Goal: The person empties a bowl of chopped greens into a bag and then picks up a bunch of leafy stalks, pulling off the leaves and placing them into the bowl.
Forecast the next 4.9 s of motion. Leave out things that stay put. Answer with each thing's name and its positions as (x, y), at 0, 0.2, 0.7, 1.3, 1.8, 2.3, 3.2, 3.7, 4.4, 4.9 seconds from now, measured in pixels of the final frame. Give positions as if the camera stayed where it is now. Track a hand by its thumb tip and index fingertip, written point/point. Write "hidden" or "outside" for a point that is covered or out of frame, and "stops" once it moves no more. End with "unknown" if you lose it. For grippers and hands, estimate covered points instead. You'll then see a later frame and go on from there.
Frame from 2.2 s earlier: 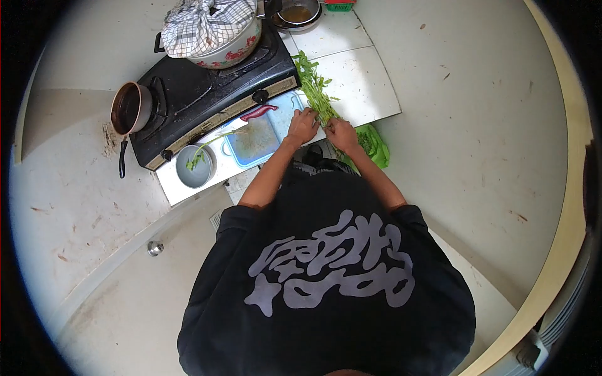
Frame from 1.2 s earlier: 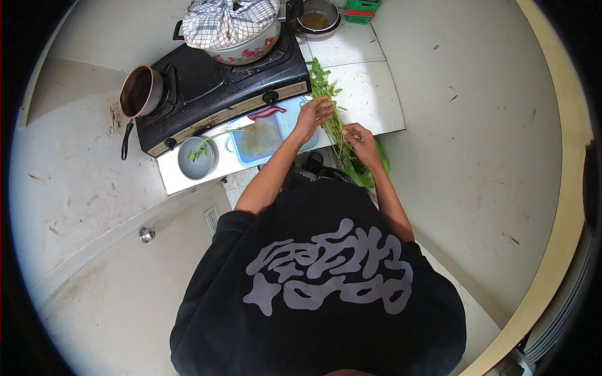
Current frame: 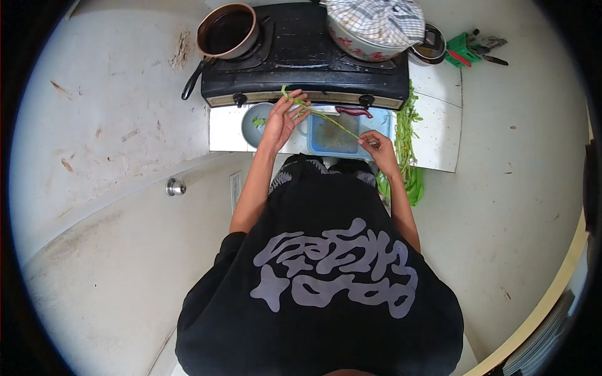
leafy green stalk: (320, 114) (303, 110) (287, 114) (283, 114) (294, 113) stops
left hand: (292, 100)/(300, 91) (267, 106)/(277, 100) (252, 118)/(258, 112) (238, 112)/(245, 108) (281, 101)/(289, 100) (362, 118)/(365, 121) (396, 146)/(398, 141) stops
right hand: (360, 142)/(360, 139) (342, 134)/(344, 131) (324, 125)/(326, 120) (327, 124)/(330, 117) (354, 134)/(356, 127) (402, 158)/(403, 155) (406, 156)/(407, 152) (401, 153)/(405, 152) (402, 146)/(404, 145) (416, 146)/(414, 144)

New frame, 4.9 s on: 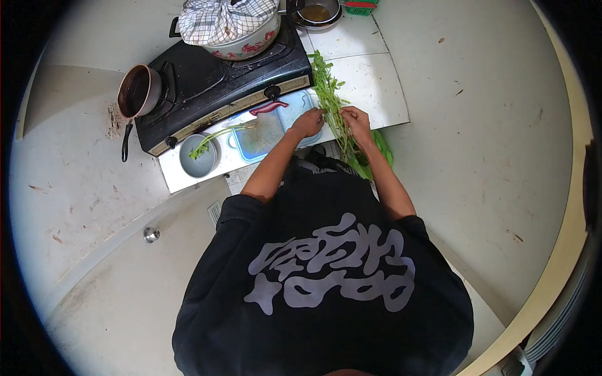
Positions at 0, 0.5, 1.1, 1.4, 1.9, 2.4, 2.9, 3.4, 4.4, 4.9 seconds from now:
leafy green stalk: (331, 94) (342, 97) (331, 93) (294, 99) (233, 128) (212, 126) (224, 134) stops
left hand: (322, 123)/(325, 113) (337, 99)/(345, 95) (310, 74)/(317, 66) (247, 85)/(259, 75) (181, 140)/(183, 132) (159, 142)/(161, 135) (180, 151)/(179, 146) (181, 152)/(179, 146) (224, 130)/(226, 125) (291, 129)/(294, 125)
right hand: (340, 112)/(339, 111) (358, 115)/(354, 114) (352, 123)/(348, 119) (322, 129)/(317, 121) (255, 142)/(249, 135) (207, 146)/(205, 133) (233, 128)/(232, 124) (232, 131)/(231, 126) (299, 140)/(297, 135) (341, 138)/(341, 134)

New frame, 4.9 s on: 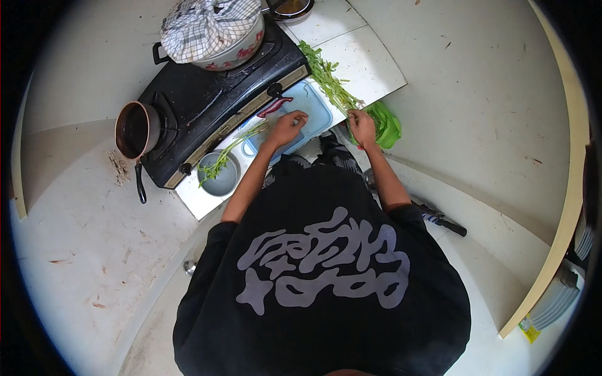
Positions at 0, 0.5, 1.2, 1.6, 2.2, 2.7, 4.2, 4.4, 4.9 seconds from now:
left hand: (306, 120)/(306, 115) (332, 118)/(335, 105) (332, 117)/(336, 103) (332, 116)/(336, 99) (343, 79)/(346, 77) (345, 79)/(348, 78) (351, 87)/(354, 84) (347, 76)/(347, 69) (320, 54)/(321, 48)
right hand: (352, 115)/(351, 112) (350, 111)/(351, 109) (349, 106)/(351, 104) (348, 97)/(350, 97) (363, 82)/(359, 88) (354, 108)/(353, 105) (355, 102)/(352, 103) (359, 104)/(356, 105) (364, 103)/(359, 101)

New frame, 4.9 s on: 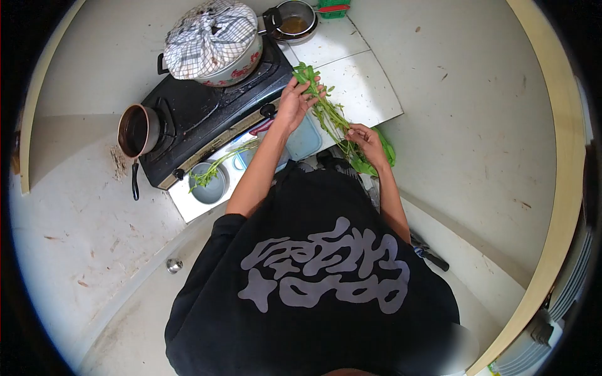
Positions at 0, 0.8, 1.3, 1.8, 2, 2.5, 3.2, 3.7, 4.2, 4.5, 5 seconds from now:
leafy green stalk: (324, 103) (228, 157) (215, 168) (218, 166) (219, 165) stops
left hand: (307, 81)/(310, 74) (193, 169)/(188, 160) (180, 184)/(177, 177) (188, 182)/(185, 174) (188, 185)/(184, 176) (189, 163)/(185, 154) (291, 144)/(295, 137) (320, 145)/(326, 136) (323, 150)/(333, 136) (322, 151)/(333, 136) (326, 146)/(334, 132)
right hand: (350, 132)/(346, 129) (264, 149)/(263, 145) (241, 153)/(241, 151) (245, 150)/(242, 145) (250, 152)/(245, 145) (269, 148)/(267, 139) (344, 153)/(345, 149) (346, 138)/(348, 134) (342, 132)/(346, 129) (341, 130)/(344, 128) (349, 117)/(347, 117)

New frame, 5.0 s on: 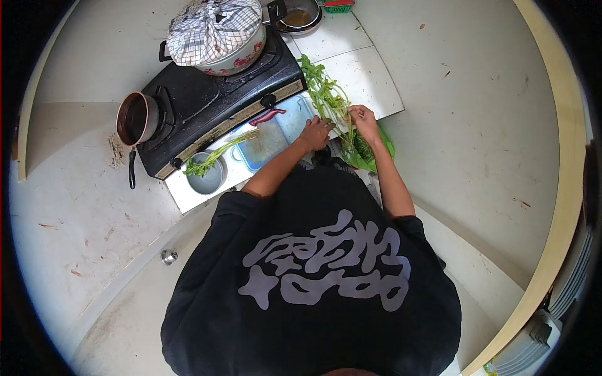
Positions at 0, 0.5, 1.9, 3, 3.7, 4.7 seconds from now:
leafy green stalk: (337, 90) (338, 92) (331, 90) (338, 94) (333, 90) (246, 113)
left hand: (326, 139)/(334, 125) (336, 133)/(340, 124) (324, 83)/(326, 81) (338, 90)/(338, 89) (328, 87)/(333, 81) (234, 111)/(233, 111)
right hand: (350, 110)/(348, 110) (346, 108)/(344, 108) (346, 114)/(347, 106) (347, 110)/(348, 105) (344, 115)/(341, 110) (298, 127)/(296, 122)

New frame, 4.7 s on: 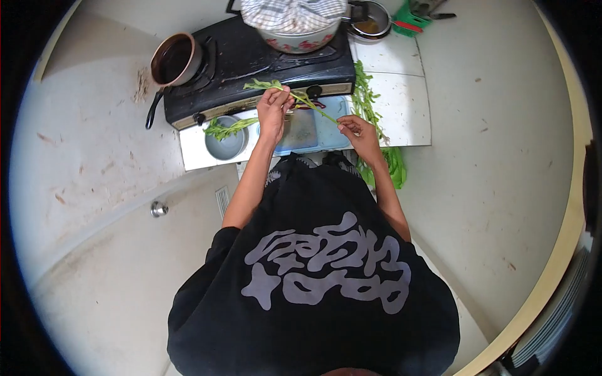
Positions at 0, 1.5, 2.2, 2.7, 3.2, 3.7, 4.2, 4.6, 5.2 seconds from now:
leafy green stalk: (296, 96) (240, 128) stops
left hand: (287, 89)/(284, 89) (213, 136)/(210, 129) (211, 133)/(209, 127) (211, 132)/(209, 128) (212, 132)/(211, 127) (211, 132)/(210, 128) (211, 131)/(210, 127) (210, 130)/(207, 126) (261, 111)/(256, 101)
right hand: (340, 128)/(339, 122) (277, 127)/(276, 121) (277, 130)/(274, 117) (277, 129)/(273, 121) (276, 128)/(273, 120) (278, 133)/(276, 122) (277, 131)/(276, 121) (275, 129)/(272, 115) (341, 146)/(343, 137)

